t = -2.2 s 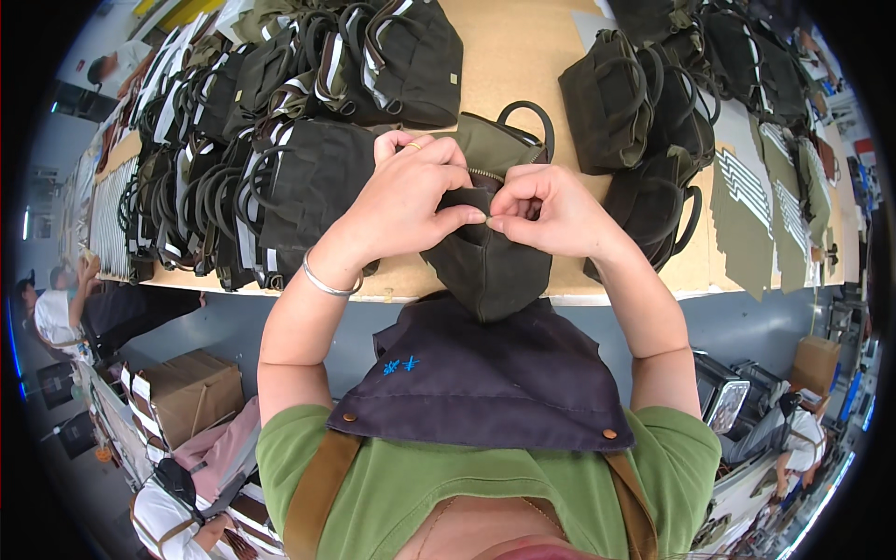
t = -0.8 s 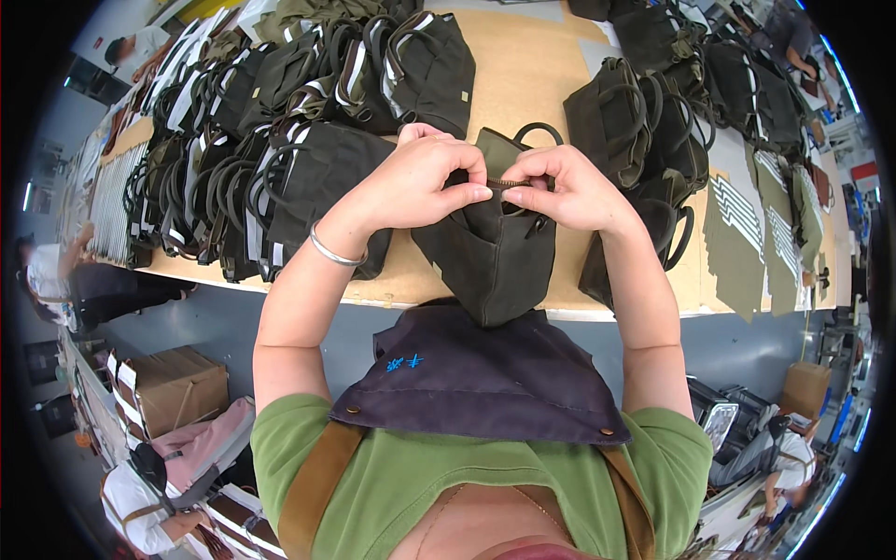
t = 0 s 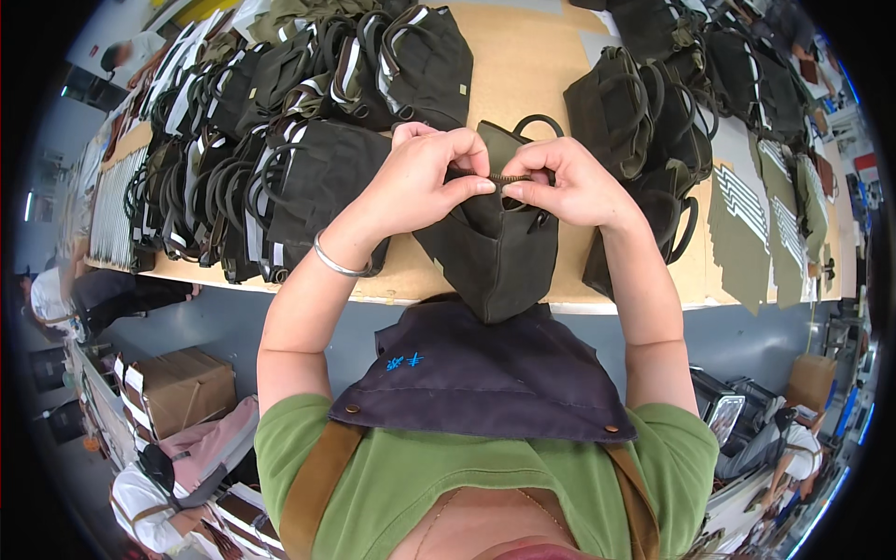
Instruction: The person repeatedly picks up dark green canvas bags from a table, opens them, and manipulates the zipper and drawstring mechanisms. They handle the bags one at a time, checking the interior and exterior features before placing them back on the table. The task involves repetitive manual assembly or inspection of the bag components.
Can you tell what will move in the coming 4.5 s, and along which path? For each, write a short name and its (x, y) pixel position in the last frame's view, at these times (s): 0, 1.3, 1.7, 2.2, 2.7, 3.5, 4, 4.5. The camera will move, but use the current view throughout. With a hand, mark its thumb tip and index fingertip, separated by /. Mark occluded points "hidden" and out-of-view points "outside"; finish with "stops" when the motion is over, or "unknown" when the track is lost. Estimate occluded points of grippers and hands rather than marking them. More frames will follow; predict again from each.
dark green canvas bag: (493, 231) (494, 229) (499, 229) (490, 226) (487, 235) (484, 231) (488, 192) (549, 192)
left hand: (484, 190)/(475, 175) (471, 197)/(476, 183) (481, 224)/(476, 206) (465, 218)/(474, 195) (476, 219)/(480, 211) (478, 217)/(476, 213) (412, 225)/(402, 203) (510, 268)/(505, 219)
right hand: (507, 195)/(508, 191) (486, 225)/(497, 212) (516, 237)/(526, 208) (517, 235)/(514, 213) (515, 204)/(510, 200) (514, 216)/(505, 211) (577, 211)/(596, 194) (599, 186)/(611, 168)

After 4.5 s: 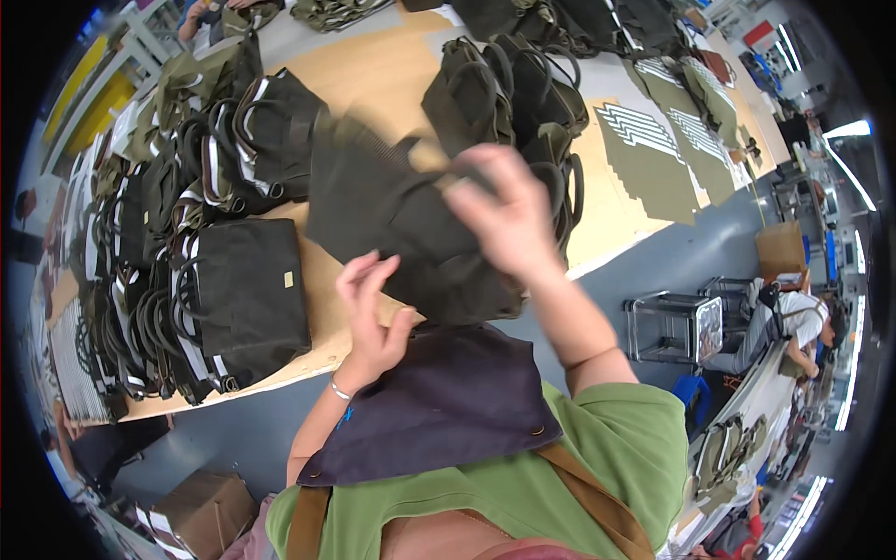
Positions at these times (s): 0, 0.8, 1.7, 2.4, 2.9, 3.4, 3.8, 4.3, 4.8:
dark green canvas bag: (413, 224) (618, 189) (651, 165) stops
dark green canvas bag: (552, 182) (552, 182) (605, 201) (594, 178) stops
dark green canvas bag with lining: (284, 133) (284, 133) (284, 133) (284, 133) (284, 133) (288, 135) (287, 131) (374, 237) (375, 256)
left hand: (414, 304)/(391, 261) (408, 317)/(411, 307) (414, 320)/(417, 315) (412, 322)/(416, 318) (394, 322)/(395, 318) (284, 165)/(250, 140) (293, 159)/(296, 136) (343, 254)/(327, 224) (346, 270)/(338, 235)
right hand: (461, 196)/(468, 171) (658, 170)/(662, 167) (638, 191)/(629, 167) (599, 150)/(618, 121) (490, 127)/(517, 129) (504, 140)/(531, 138) (433, 221)/(436, 204) (447, 185)/(442, 186) (391, 248)/(373, 243)

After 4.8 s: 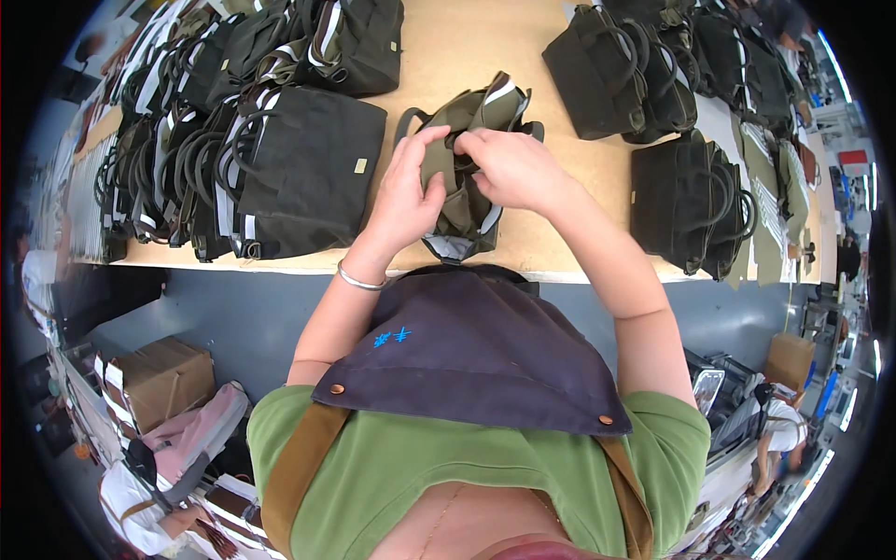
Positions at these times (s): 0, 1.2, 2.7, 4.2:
dark green canvas bag with lining: (466, 175) (469, 199) (475, 197) (468, 189)
left hand: (437, 174)/(446, 136) (475, 189)/(474, 176) (488, 192)/(476, 186) (487, 173)/(471, 166)
right hand: (487, 173)/(471, 161) (496, 170)/(488, 168) (531, 170)/(504, 177) (506, 151)/(495, 147)

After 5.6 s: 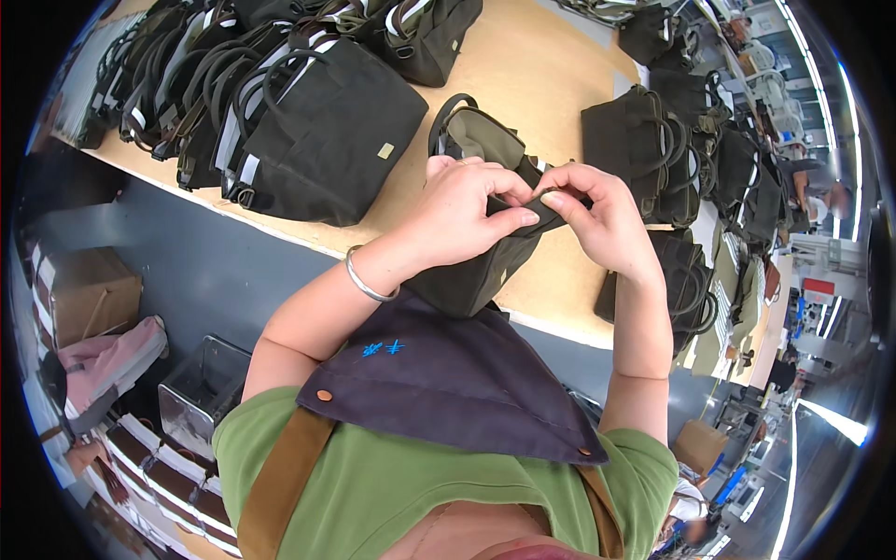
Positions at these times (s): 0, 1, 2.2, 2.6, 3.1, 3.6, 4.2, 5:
dark green canvas bag with lining: (487, 217) (479, 223) (527, 186) (525, 187) (527, 189) (562, 201) (545, 247) (539, 238)
left hand: (529, 221)/(520, 205) (518, 200)/(514, 201) (466, 187)/(485, 191) (496, 243)/(504, 244) (500, 234)/(504, 233) (529, 209)/(537, 207) (548, 226)/(554, 214) (536, 233)/(539, 214)
right hand: (545, 196)/(543, 189) (538, 208)/(539, 194) (579, 239)/(586, 225) (510, 245)/(508, 232) (528, 233)/(535, 233) (529, 218)/(537, 210) (575, 239)/(575, 227) (560, 251)/(553, 245)

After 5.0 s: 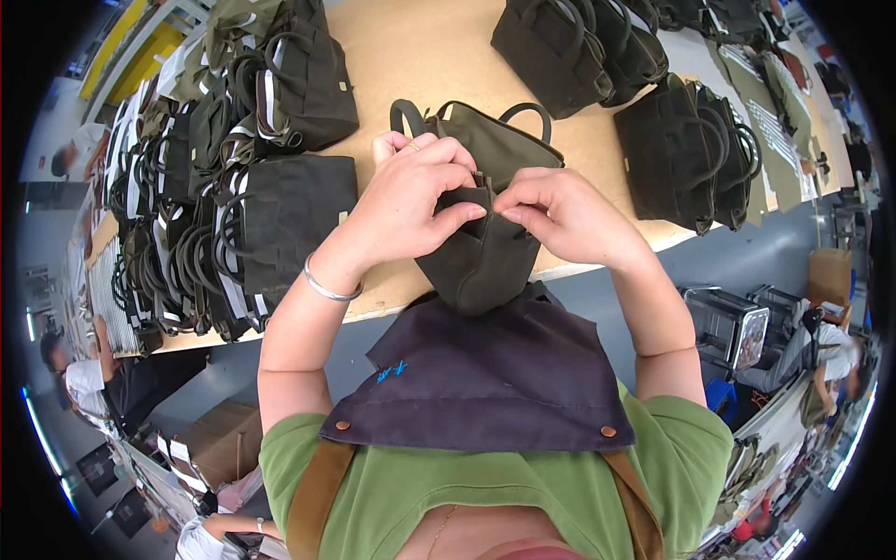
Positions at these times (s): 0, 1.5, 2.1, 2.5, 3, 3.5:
dark green canvas bag with lining: (480, 217) (472, 217) (469, 216) (468, 219) (473, 214) (462, 220)
left hand: (472, 215)/(463, 196) (472, 196)/(458, 194) (467, 196)/(453, 192) (464, 193)/(455, 186) (460, 228)/(458, 221) (435, 227)/(441, 203)
right hand: (511, 213)/(501, 211) (499, 204)/(494, 207) (496, 200)/(493, 209) (495, 207)/(492, 211) (507, 240)/(511, 205) (502, 232)/(494, 208)

